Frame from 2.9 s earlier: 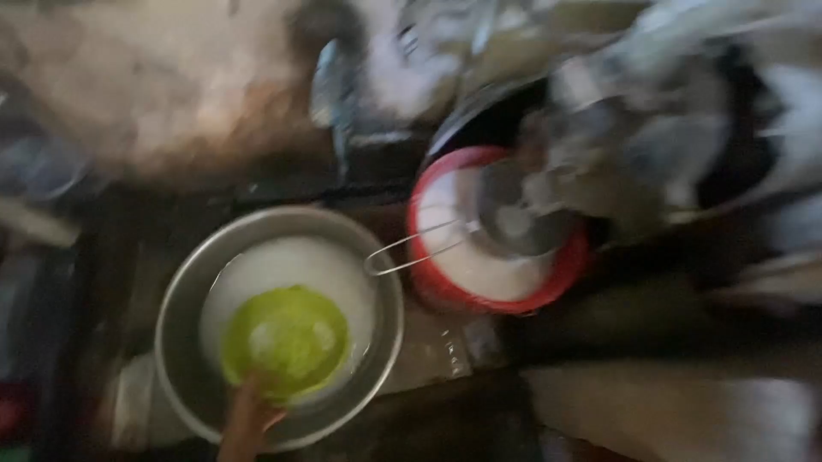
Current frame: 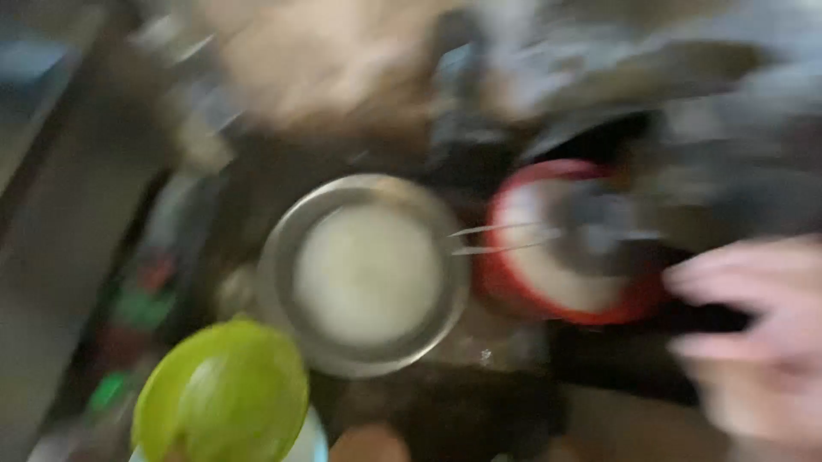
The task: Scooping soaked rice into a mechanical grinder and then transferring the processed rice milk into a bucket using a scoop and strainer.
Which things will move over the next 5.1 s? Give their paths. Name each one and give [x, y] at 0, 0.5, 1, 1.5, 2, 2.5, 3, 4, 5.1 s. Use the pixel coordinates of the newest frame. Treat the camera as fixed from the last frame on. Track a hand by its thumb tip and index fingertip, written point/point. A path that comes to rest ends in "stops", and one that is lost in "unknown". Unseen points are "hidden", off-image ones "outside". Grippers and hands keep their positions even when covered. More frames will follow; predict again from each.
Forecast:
large steel basin: [363, 275] [363, 275] [362, 273] [350, 274] [335, 283] [343, 290] [342, 295] [312, 334] outside
right hand: [664, 301]/[677, 273] [415, 330]/[431, 322] [447, 260]/[464, 263] [450, 268]/[458, 267] [433, 291]/[445, 291] [434, 309]/[434, 315] [433, 305]/[445, 305] [453, 338]/[448, 333] outside

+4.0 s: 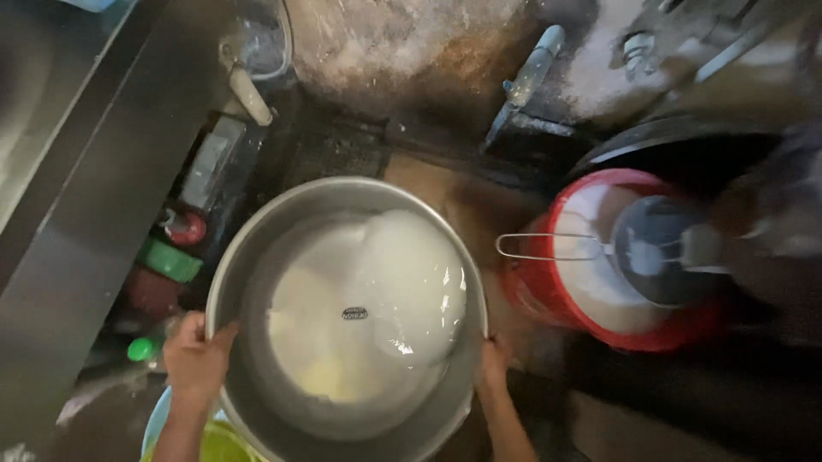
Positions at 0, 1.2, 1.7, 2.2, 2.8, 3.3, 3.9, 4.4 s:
large steel basin: [347, 321] outside outside outside outside outside outside outside
right hand: [481, 343]/[478, 337] outside outside outside outside outside outside outside

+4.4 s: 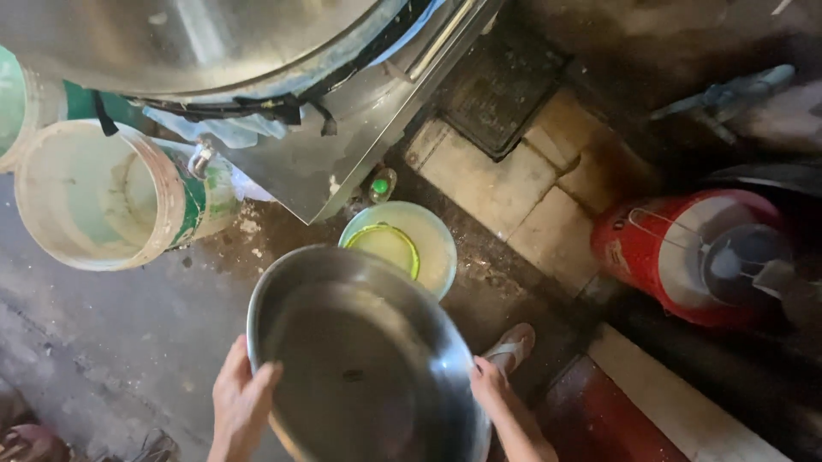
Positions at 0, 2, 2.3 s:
large steel basin: [367, 363] [590, 169] [538, 172]
left hand: [272, 355]/[269, 352] [523, 229]/[507, 235] [469, 220]/[474, 210]
right hand: [471, 362]/[467, 357] [622, 311]/[621, 304] [644, 301]/[645, 292]

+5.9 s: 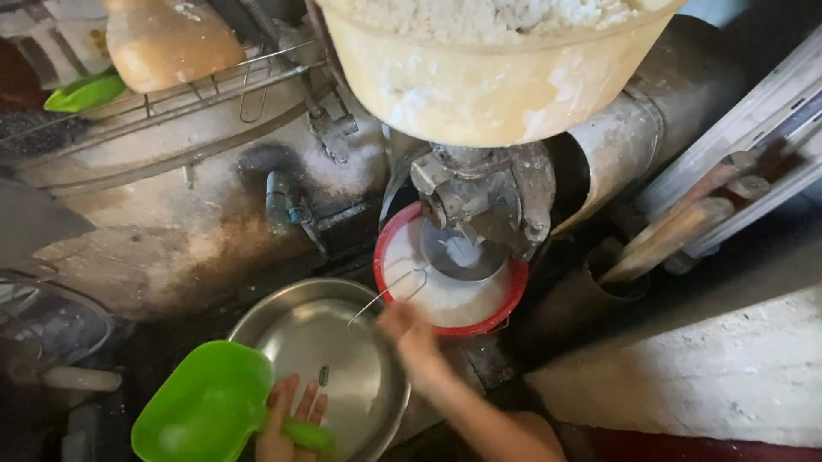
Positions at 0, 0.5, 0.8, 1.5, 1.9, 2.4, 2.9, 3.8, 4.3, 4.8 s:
green plastic scoop with handle: [208, 406] [303, 324] [328, 340] [395, 261] [420, 265] [425, 273] [439, 281] [429, 273] [325, 320] [313, 405]
metal strainer with wire handle: [462, 245] [465, 251] [459, 245] [478, 247] [490, 231] stops
left hand: [288, 390]/[286, 385] [359, 324]/[358, 322] [393, 349]/[387, 352] [399, 311]/[391, 300] [399, 321]/[404, 308] [429, 302]/[425, 302] [427, 314]/[412, 304] [414, 316]/[407, 308] [323, 368]/[313, 360] [312, 434]/[303, 452]
right hand: [380, 331]/[391, 312] [415, 275]/[417, 282] [426, 285]/[434, 287] [486, 293]/[486, 299] [493, 280]/[494, 285] [491, 282]/[491, 286] [490, 276]/[490, 278] [491, 281]/[493, 282] [497, 288]/[499, 295] [491, 290]/[493, 293]

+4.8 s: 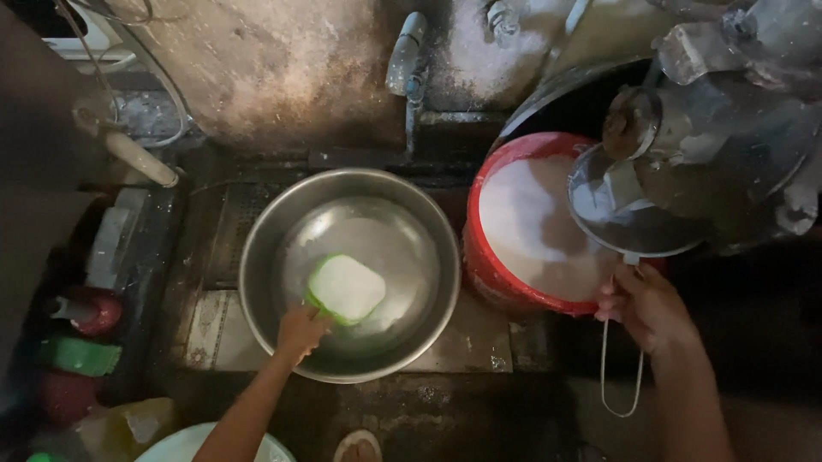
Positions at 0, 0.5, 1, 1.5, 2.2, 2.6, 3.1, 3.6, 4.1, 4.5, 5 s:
green plastic scoop with handle: [345, 290] [339, 285] [330, 274] [310, 245] [529, 212] [537, 198] [550, 225] [560, 226] [560, 218] [573, 207] [533, 198]
left hand: [333, 317]/[319, 329] [329, 320]/[325, 320] [317, 327]/[323, 312] [307, 291]/[296, 287] [486, 246]/[474, 242] [507, 240]/[508, 242] [530, 249]/[526, 239] [531, 248]/[505, 229] [526, 252]/[500, 231] [539, 245]/[510, 227] [494, 243]/[475, 228]

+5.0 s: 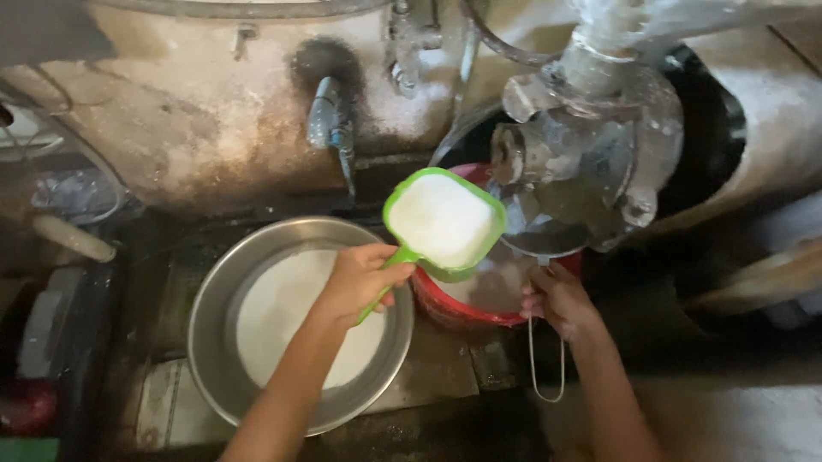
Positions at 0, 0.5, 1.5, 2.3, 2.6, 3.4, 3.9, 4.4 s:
green plastic scoop with handle: [443, 222] [297, 277] [279, 314] [261, 293] [388, 240] [455, 228] [468, 229] [473, 239]
left hand: [413, 267]/[400, 256] [286, 319]/[267, 315] [266, 375]/[271, 347] [241, 337]/[246, 336] [358, 282]/[351, 271] [462, 271]/[461, 276] [458, 256]/[458, 260] [455, 265]/[442, 252]

